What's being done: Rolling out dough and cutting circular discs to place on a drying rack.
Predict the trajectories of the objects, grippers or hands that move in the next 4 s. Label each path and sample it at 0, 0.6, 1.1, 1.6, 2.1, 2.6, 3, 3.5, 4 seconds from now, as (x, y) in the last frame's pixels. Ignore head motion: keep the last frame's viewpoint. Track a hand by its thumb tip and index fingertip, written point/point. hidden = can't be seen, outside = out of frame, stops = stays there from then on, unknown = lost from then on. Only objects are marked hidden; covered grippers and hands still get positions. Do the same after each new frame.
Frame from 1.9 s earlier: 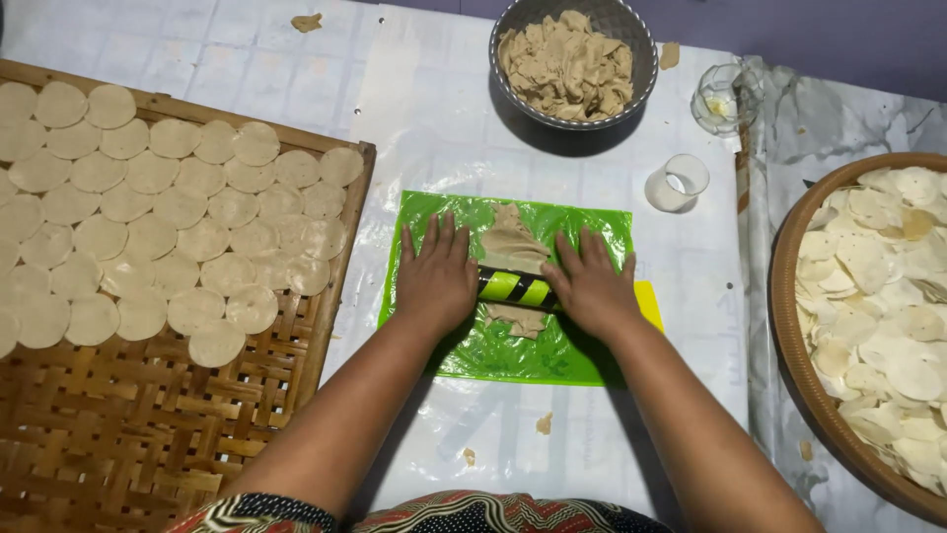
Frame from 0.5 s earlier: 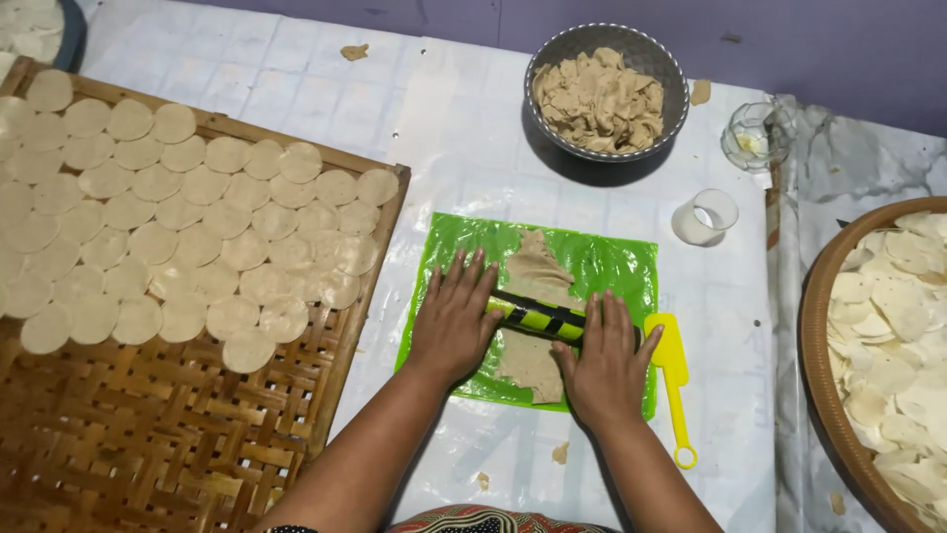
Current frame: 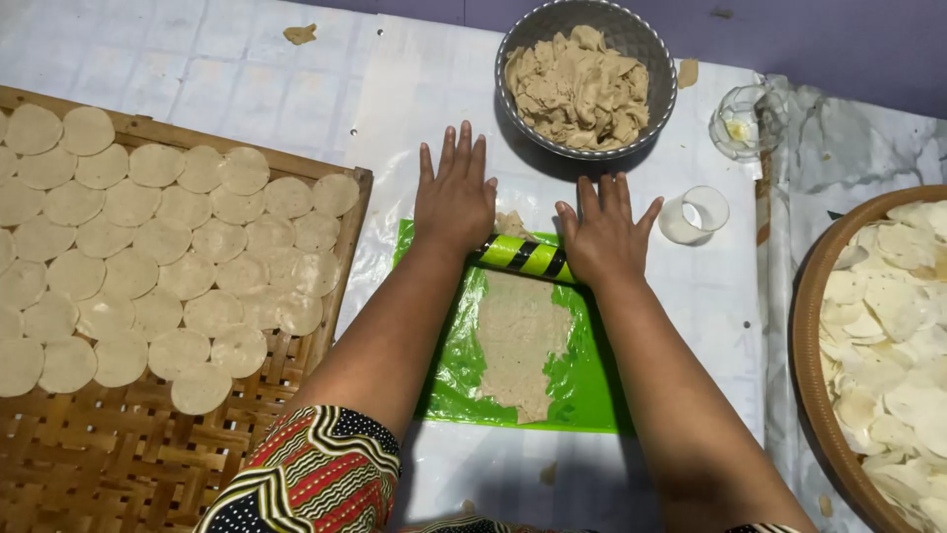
green and black striped rolling pin: (524, 256) (523, 292) (524, 249) (511, 296) (527, 320) (516, 373) (513, 418) (527, 328) (517, 240)
left hand: (494, 178)/(481, 141) (491, 256)/(477, 216) (492, 174)/(474, 142) (472, 294)/(457, 251) (495, 248)/(476, 203) (478, 349)/(473, 306) (456, 424)/(461, 393) (468, 335)/(471, 301) (480, 186)/(467, 148)
right hand: (561, 202)/(582, 181) (546, 284)/(584, 244) (557, 200)/(579, 183) (548, 313)/(584, 270) (562, 254)/(586, 219) (554, 351)/(582, 308) (564, 441)/(582, 394) (587, 361)/(595, 319) (549, 201)/(574, 193)

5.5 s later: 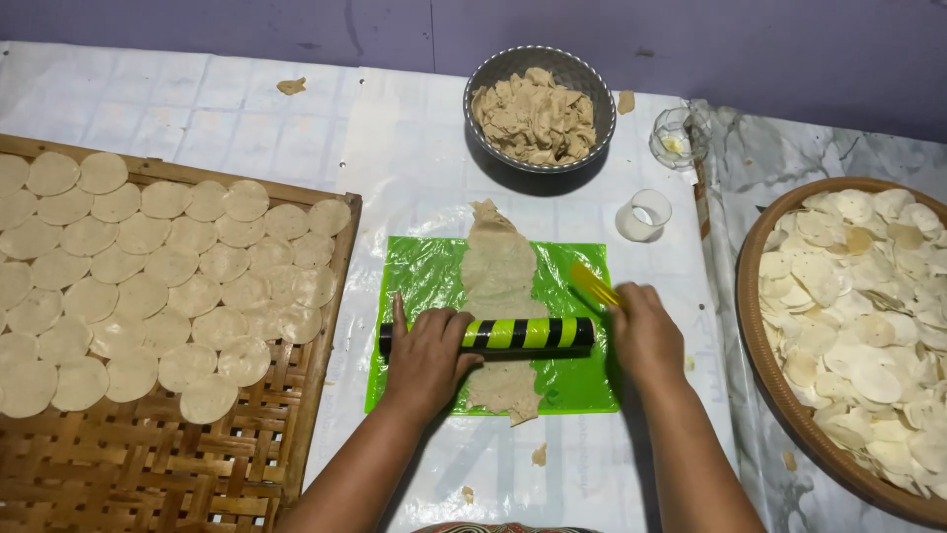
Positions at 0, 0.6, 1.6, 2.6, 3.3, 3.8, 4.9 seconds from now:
green and black striped rolling pin: (487, 336) (462, 342) (381, 337) (454, 353) stops
yellow plastic spatula: (607, 296) (531, 237) (497, 261) (634, 368) stops
left hand: (481, 359)/(467, 317) (449, 376)/(426, 351) (366, 355)/(389, 360) (426, 399)/(418, 347) (419, 324)/(423, 295) (427, 338)/(410, 296) (416, 320)/(414, 293)
right hand: (614, 312)/(616, 298) (522, 240)/(523, 238) (479, 288)/(483, 274) (526, 383)/(546, 321) (476, 347)/(490, 310) (470, 348)/(489, 295) (479, 330)/(491, 303)

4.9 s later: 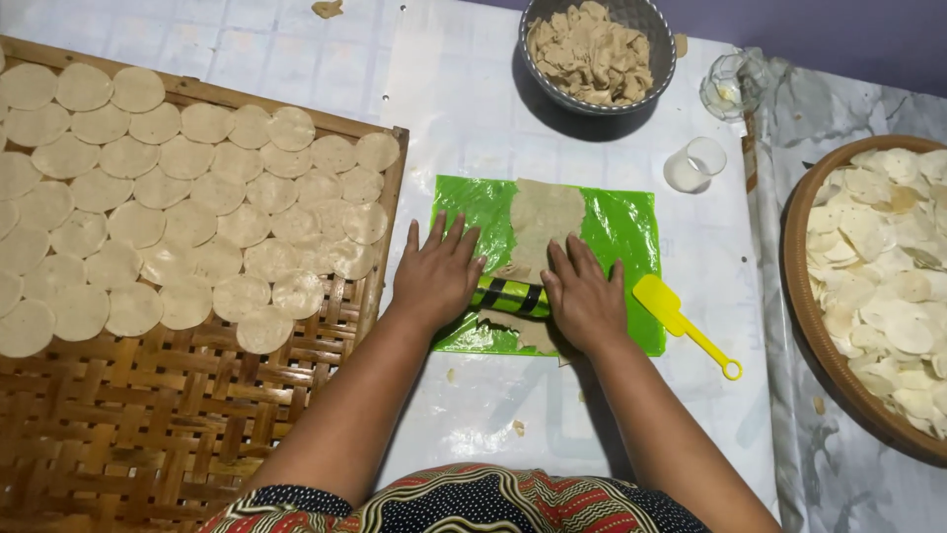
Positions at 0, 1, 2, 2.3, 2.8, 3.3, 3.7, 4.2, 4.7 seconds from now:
green and black striped rolling pin: (511, 296) (514, 336) (520, 236) (517, 199) (523, 194) (519, 153) (541, 199) (531, 190) (526, 214)
left hand: (485, 258)/(477, 232) (437, 348)/(463, 311) (481, 236)/(470, 200) (479, 163)/(467, 143) (484, 207)/(469, 170) (484, 103)/(466, 88) (501, 197)/(493, 166) (504, 143)/(489, 117) (502, 202)/(484, 165)
right hand: (545, 271)/(552, 246) (569, 360)/(571, 326) (547, 255)/(568, 219) (548, 170)/(559, 153) (534, 220)/(562, 181) (539, 150)/(548, 132) (569, 236)/(571, 198) (551, 156)/(562, 136) (548, 211)/(570, 181)

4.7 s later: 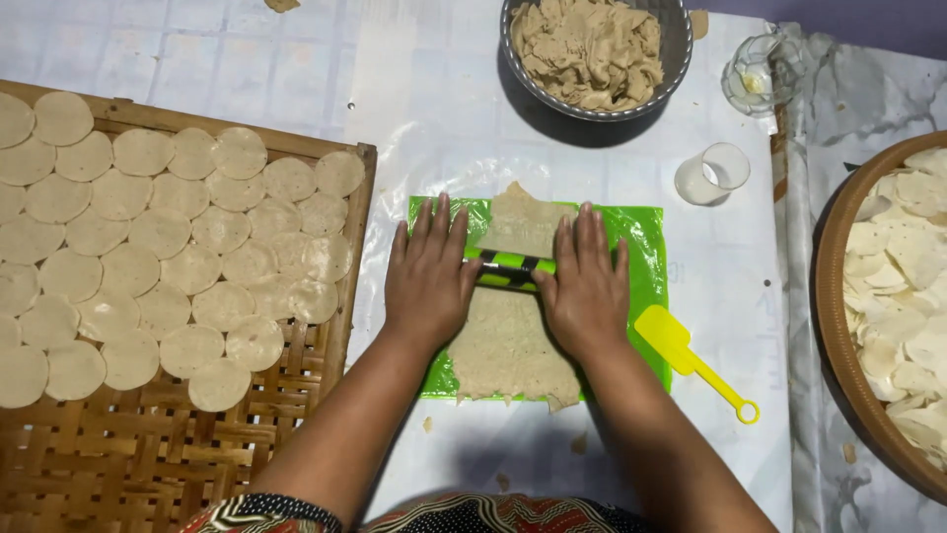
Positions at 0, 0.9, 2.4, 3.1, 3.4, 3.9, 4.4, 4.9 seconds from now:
green and black striped rolling pin: (509, 271) (511, 353) (492, 372) (476, 276) (472, 283) stops
yellow plastic spatula: (690, 360) (690, 360) (689, 365) (533, 412) (527, 397) (647, 423) (581, 433) (511, 445)
small trimmed dough scrap: hidden hidden hidden hidden hidden (519, 454) (510, 445) (445, 474)
left hand: (482, 256)/(463, 209) (465, 331)/(463, 285) (434, 419)/(422, 377) (429, 348)/(405, 310) (412, 427)/(410, 397) (445, 472)/(445, 454) (462, 465)/(459, 445) (474, 474)/(439, 441)
right hand: (536, 263)/(563, 221) (554, 329)/(567, 287) (695, 405)/(699, 359) (517, 438)/(521, 433) (512, 419)/(512, 421) (659, 456)/(656, 451) (578, 467)/(591, 476) (520, 496)/(508, 475)

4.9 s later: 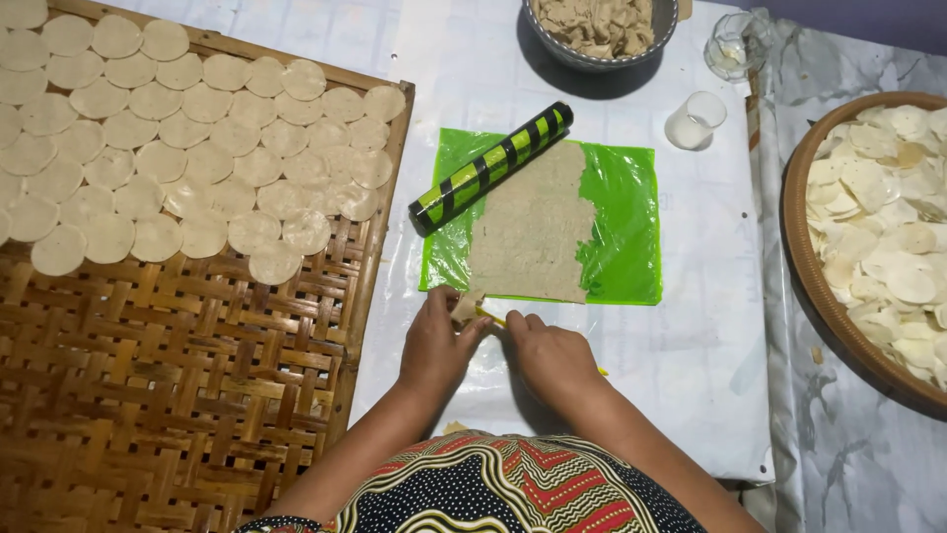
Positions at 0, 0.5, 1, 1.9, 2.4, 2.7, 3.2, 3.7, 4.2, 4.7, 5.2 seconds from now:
green and black striped rolling pin: (491, 167) (491, 167) (491, 167) (569, 134) (549, 202) (523, 208) (518, 167) (521, 199) (523, 177) (525, 152) (517, 196)
yellow plastic spatula: (518, 330) (627, 291) (670, 284) stops
small trimmed dough scrap: (468, 306) (457, 259) (472, 247) (485, 187) (488, 184) (490, 181) (493, 177) (493, 177) (493, 177) (493, 177) hidden
left hand: (490, 322)/(459, 298) (464, 274)/(464, 249) (476, 264)/(478, 245) (480, 195)/(479, 181) (437, 172)/(433, 138) (468, 182)/(461, 153) (470, 106)/(460, 82) (474, 178)/(456, 144) (479, 146)/(465, 117) (480, 88)/(468, 74) (479, 124)/(462, 97)
right hand: (530, 340)/(518, 330) (635, 317)/(630, 295) (576, 222)/(567, 186) (577, 171)/(591, 127) (552, 229)/(550, 181) (512, 224)/(516, 181) (518, 114)/(531, 95) (513, 206)/(536, 161) (521, 172)/(544, 143) (534, 183)/(542, 152) (540, 143)/(553, 126)

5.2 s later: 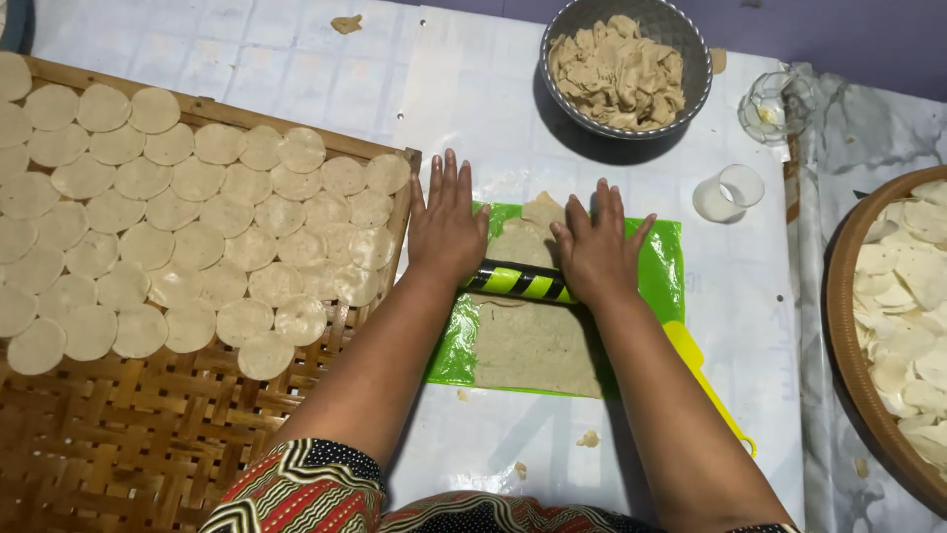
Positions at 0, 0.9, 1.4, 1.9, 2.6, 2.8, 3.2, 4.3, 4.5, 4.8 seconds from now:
green and black striped rolling pin: (527, 283) (519, 328) (506, 376) (517, 352) (532, 195) (535, 210) (636, 244) (651, 258) stops
yellow plastic spatula: (698, 373) (698, 373) (698, 373) (698, 373) (698, 373) (698, 373) (698, 373) (671, 379) (707, 286) (694, 79)
left hand: (485, 206)/(468, 171) (474, 264)/(453, 221) (465, 375)/(453, 324) (461, 370)/(461, 334) (500, 129)/(481, 105) (489, 151)/(473, 110) (546, 348)/(540, 291) (555, 221)/(545, 182) (570, 168)/(552, 120) (572, 111)/(512, 75)
right hand: (554, 226)/(569, 201) (549, 273)/(568, 241) (538, 383)/(552, 332) (568, 389)/(568, 352) (561, 152)/(585, 168) (552, 229)/(565, 196) (652, 282)/(679, 250) (673, 397)/(687, 377) (708, 292)/(707, 292) (698, 75)/(708, 80)

